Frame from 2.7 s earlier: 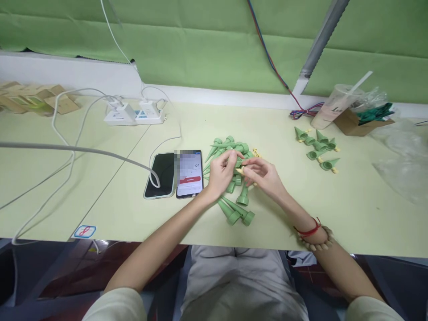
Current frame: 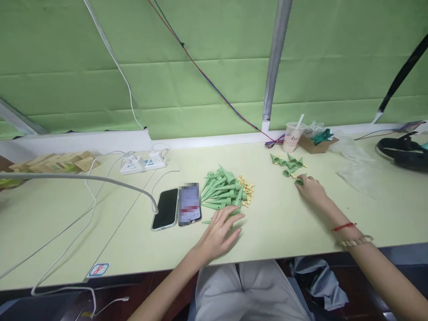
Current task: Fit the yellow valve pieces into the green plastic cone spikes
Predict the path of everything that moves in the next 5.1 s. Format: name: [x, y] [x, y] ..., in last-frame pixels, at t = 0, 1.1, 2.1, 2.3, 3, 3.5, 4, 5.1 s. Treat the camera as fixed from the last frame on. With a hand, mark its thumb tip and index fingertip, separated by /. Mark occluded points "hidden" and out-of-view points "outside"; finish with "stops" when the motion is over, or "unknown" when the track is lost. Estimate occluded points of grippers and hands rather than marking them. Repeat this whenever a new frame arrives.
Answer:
green cone spike with yellow valve: [300, 182] [227, 176] [225, 181] [225, 183] [222, 184] [224, 185] [223, 185] [213, 177]
left hand: [237, 231]/[244, 218] [225, 183]/[227, 176] [229, 185]/[227, 194] [230, 188]/[229, 194] [227, 186]/[227, 190] [229, 187]/[229, 189] [229, 188]/[229, 188] [219, 181]/[218, 187]
right hand: [298, 184]/[299, 178] [235, 177]/[233, 181] [232, 184]/[234, 185] [232, 186]/[235, 188] [231, 185]/[232, 185] [232, 186]/[232, 183] [233, 184]/[232, 183] [241, 177]/[240, 175]

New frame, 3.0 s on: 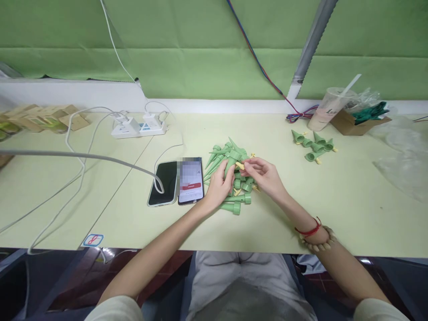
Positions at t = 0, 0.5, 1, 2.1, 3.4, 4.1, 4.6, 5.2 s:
green cone spike with yellow valve: [231, 164] [233, 165] [233, 166] [221, 153] [246, 168] [249, 168] [242, 160] [242, 158]
left hand: [237, 167]/[236, 171] [239, 169]/[238, 170] [240, 170]/[239, 169] [227, 160]/[225, 167] [239, 171]/[240, 179] [240, 172]/[249, 171] [233, 169]/[239, 161] [235, 174]/[240, 165]
right hand: [244, 167]/[243, 166] [244, 168]/[244, 163] [246, 165]/[243, 163] [257, 157]/[254, 153] [245, 177]/[239, 183] [250, 178]/[243, 183] [243, 170]/[245, 171] [241, 175]/[240, 180]

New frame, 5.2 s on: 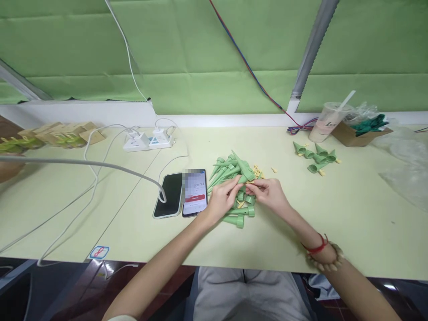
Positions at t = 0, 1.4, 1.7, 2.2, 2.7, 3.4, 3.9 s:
right hand: [244, 186]/[244, 192] [251, 188]/[242, 189] [247, 187]/[243, 187] [250, 182]/[241, 191] [246, 186]/[251, 187] stops

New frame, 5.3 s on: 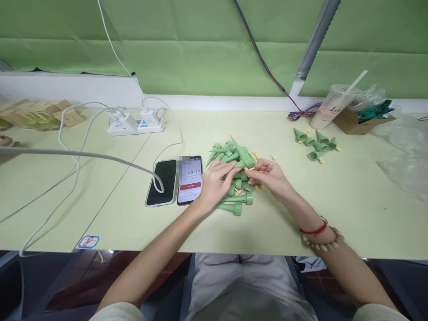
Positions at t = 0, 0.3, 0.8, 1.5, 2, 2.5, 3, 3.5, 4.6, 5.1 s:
green cone spike with yellow valve: [245, 157] [241, 155] [245, 157] [240, 159] [240, 157] [241, 158] [244, 159] [237, 160] [240, 157] [235, 153]
left hand: [239, 170]/[242, 167] [235, 165]/[239, 165] [241, 172]/[244, 168] [234, 171]/[238, 165] [234, 169]/[238, 166] [237, 170]/[239, 172] [235, 170]/[240, 164] [233, 166]/[237, 164] [237, 171]/[239, 175] [230, 165]/[232, 164]
right hand: [246, 173]/[254, 173] [245, 171]/[243, 166] [249, 172]/[254, 177] [245, 172]/[241, 164] [246, 170]/[247, 153] [246, 173]/[247, 177] [243, 173]/[247, 177] [245, 166]/[241, 166] [242, 174]/[245, 173] [248, 162]/[237, 165]

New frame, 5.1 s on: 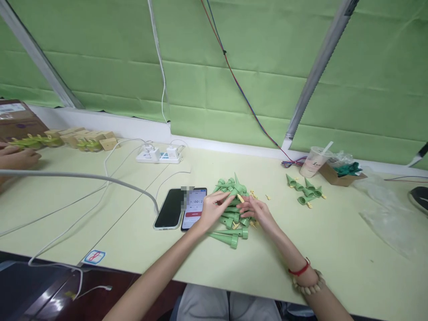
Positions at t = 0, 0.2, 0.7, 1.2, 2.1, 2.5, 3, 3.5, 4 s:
green cone spike with yellow valve: [239, 189] [242, 192] [241, 191] [241, 193] [223, 182] hidden hidden hidden hidden
green cone spike with yellow valve: [303, 201] [303, 201] [303, 201] [303, 201] [303, 201] [303, 201] [297, 202] [250, 189] [242, 190]
left hand: [234, 198]/[235, 198] [236, 201]/[240, 200] [234, 203]/[237, 197] [233, 201]/[237, 197] [223, 187]/[220, 183] [240, 209]/[241, 205] [245, 216]/[245, 208] [245, 194]/[245, 184] [242, 201]/[244, 199]
right hand: [248, 197]/[239, 199] [245, 202]/[242, 205] [242, 205]/[245, 206] [243, 202]/[236, 205] [261, 202]/[255, 200] [269, 194]/[267, 186] [294, 203]/[291, 199] [256, 180]/[247, 181] [251, 195]/[252, 203]

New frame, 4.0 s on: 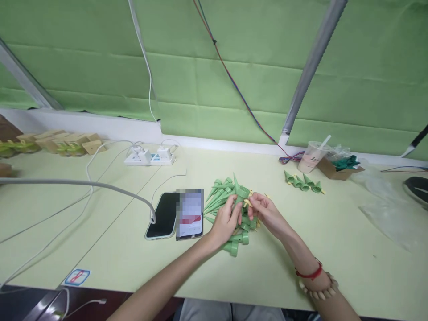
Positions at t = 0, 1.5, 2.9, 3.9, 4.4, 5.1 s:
green cone spike with yellow valve: [241, 193] [243, 193] [239, 191] [240, 191] [234, 188] [231, 190]
left hand: [241, 204]/[243, 201] [239, 200]/[233, 210] unknown
right hand: [250, 198]/[252, 206] [244, 203]/[246, 206] [244, 199]/[242, 194] [246, 201]/[244, 197] [255, 192]/[251, 189] [247, 216]/[250, 217]

